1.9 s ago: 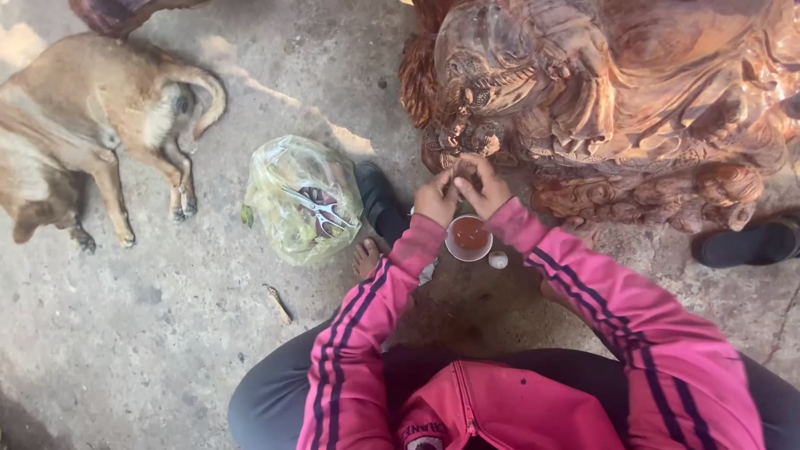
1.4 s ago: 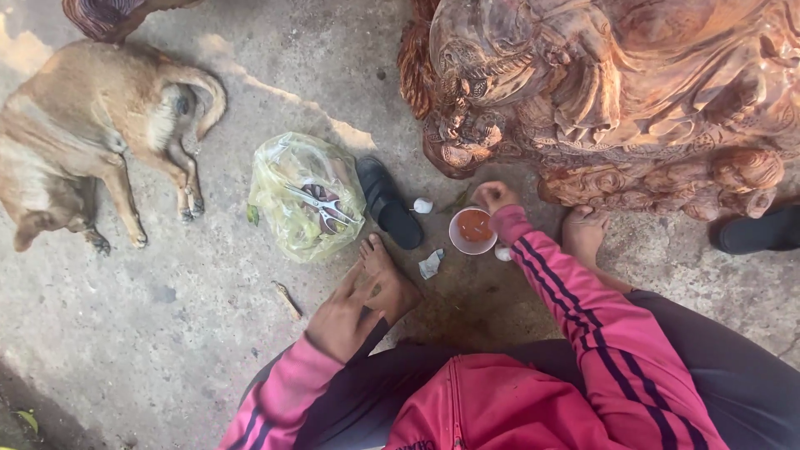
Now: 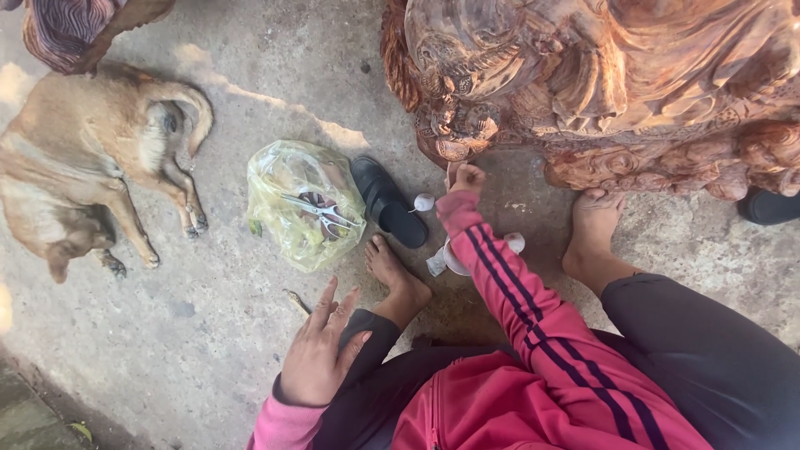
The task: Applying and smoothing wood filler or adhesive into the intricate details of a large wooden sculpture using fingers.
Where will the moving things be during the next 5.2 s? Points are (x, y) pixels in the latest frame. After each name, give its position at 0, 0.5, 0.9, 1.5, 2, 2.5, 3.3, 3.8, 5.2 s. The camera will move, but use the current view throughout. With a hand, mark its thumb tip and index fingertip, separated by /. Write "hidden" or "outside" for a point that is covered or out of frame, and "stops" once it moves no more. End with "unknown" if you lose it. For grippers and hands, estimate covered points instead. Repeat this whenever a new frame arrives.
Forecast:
small piece of sandpaper: (454, 171) (463, 167) (480, 161) (472, 169) (479, 160) (468, 164) (449, 178) (498, 163) (500, 157)
left hand: (368, 336)/(354, 290) (360, 338)/(343, 295) (361, 350)/(348, 303) (360, 351)/(351, 303) (360, 351)/(351, 303) (363, 350)/(353, 300) (366, 349)/(354, 301) (364, 350)/(353, 302) (366, 343)/(357, 301)
right hand: (463, 164)/(466, 170) (475, 159)/(478, 160) (481, 154)/(486, 157) (475, 159)/(481, 162) (489, 155)/(489, 160) (477, 158)/(479, 159) (454, 167)/(459, 167) (495, 168)/(499, 149) (489, 153)/(497, 155)

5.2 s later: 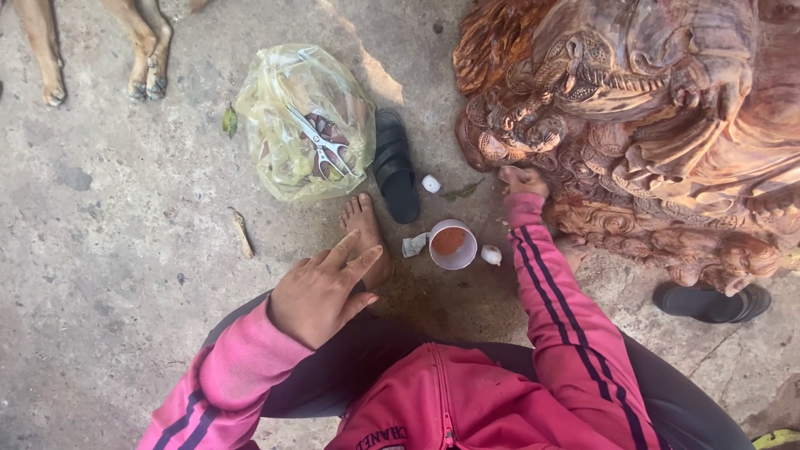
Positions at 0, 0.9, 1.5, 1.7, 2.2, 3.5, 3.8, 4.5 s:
small piece of sandpaper: (510, 174) (499, 166) (498, 174) (512, 168) (502, 169) (513, 171) (511, 170) (529, 169)
right hand: (502, 166)/(507, 170) (490, 166)/(494, 167) (512, 166)/(510, 169) (525, 165)/(520, 165) (511, 166)/(507, 168) (525, 166)/(521, 170) (525, 165)/(522, 165) (541, 166)/(540, 170)

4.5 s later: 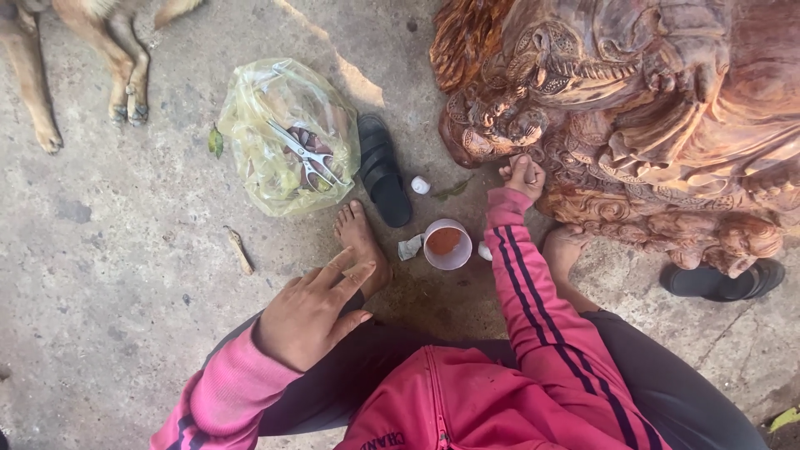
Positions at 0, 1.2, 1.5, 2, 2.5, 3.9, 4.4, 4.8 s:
small piece of sandpaper: (516, 162) (530, 164) (510, 162) (521, 161) (511, 158) (521, 134) (492, 134) (469, 138)
small white glue bottle: (420, 185) (420, 185) (420, 185) (420, 185) (420, 185) (440, 179) (380, 174) (282, 219)
left hand: (366, 316)/(366, 262) (372, 317)/(373, 271) (376, 319)/(380, 269) (372, 321)/(374, 267) (372, 319)/(373, 267) (448, 186)/(442, 168) (398, 171)/(381, 179) (290, 204)/(269, 215)
right hand: (527, 158)/(527, 163) (540, 157)/(538, 162) (516, 155)/(513, 160) (529, 157)/(527, 157) (517, 151)/(515, 154) (509, 136)/(510, 131) (483, 135)/(487, 127) (461, 139)/(463, 129)

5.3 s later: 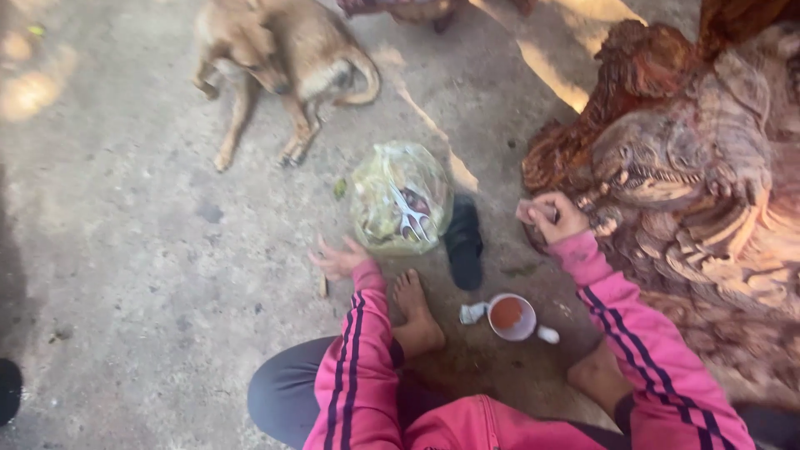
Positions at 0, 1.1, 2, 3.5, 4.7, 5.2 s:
small piece of sandpaper: (531, 211) (521, 234) (527, 226) (525, 216) (520, 221) (524, 244)
left hand: (345, 235)/(317, 235) (523, 232)/(521, 230) (529, 223)/(526, 229) (529, 212)/(527, 210) (523, 218)/(522, 215) (524, 240)/(523, 239)
right hand: (528, 209)/(536, 198) (656, 140)/(661, 127) (652, 136)/(649, 126) (653, 132)/(647, 129) stops

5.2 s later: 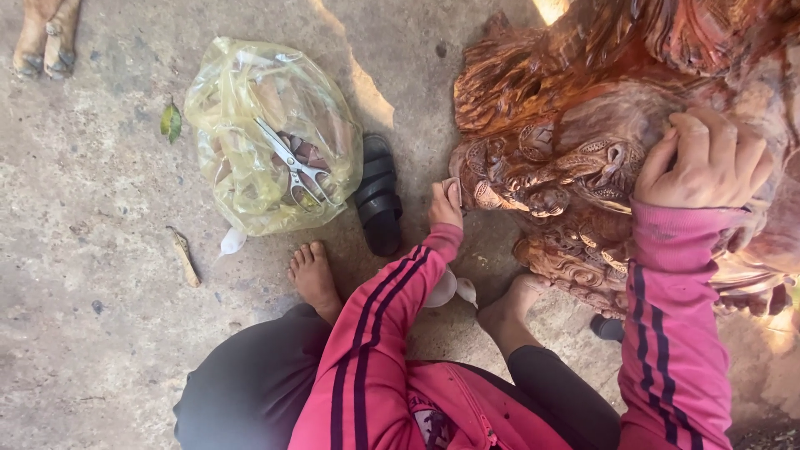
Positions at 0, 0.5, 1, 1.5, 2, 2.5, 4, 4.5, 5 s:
small piece of sandpaper: (452, 190) (452, 189) (438, 170) (457, 197) (405, 196) (469, 185) (467, 196) (452, 195) (445, 192)
left hand: (454, 187)/(451, 183) (449, 181)/(451, 192) (435, 162)/(436, 166) (453, 193)/(447, 192) (404, 201)/(389, 191) (410, 305)/(416, 282) (442, 314)/(443, 286) stops
right hand: (679, 124)/(673, 118) (682, 128)/(676, 123) (676, 127)/(674, 118) (666, 153)/(661, 145) (406, 225)/(424, 193) (467, 186)/(468, 184) (476, 192)/(471, 195) (455, 191)/(451, 195) (447, 187)/(443, 190)

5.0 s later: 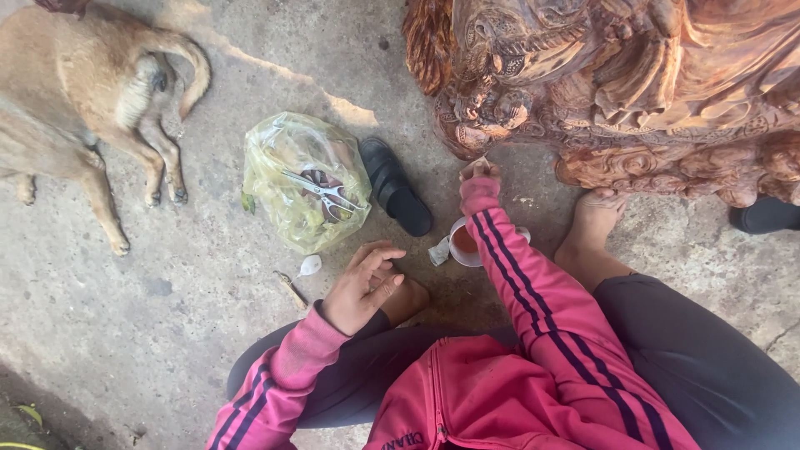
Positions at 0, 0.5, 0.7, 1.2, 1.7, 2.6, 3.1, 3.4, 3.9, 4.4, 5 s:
small piece of sandpaper: (478, 166) (486, 164) (485, 169) (490, 163) (482, 171) (483, 168) (483, 167) (484, 168) (495, 160) (479, 170) (472, 171)
right hand: (478, 161)/(475, 165) (492, 151)/(485, 156) (491, 153)/(484, 163) (492, 158)/(489, 159) (483, 163)/(481, 167) (487, 161)/(481, 164) (489, 160)/(481, 168) (487, 158)/(481, 166) (500, 152)/(496, 157) (483, 162)/(478, 168) (473, 167)/(470, 170)

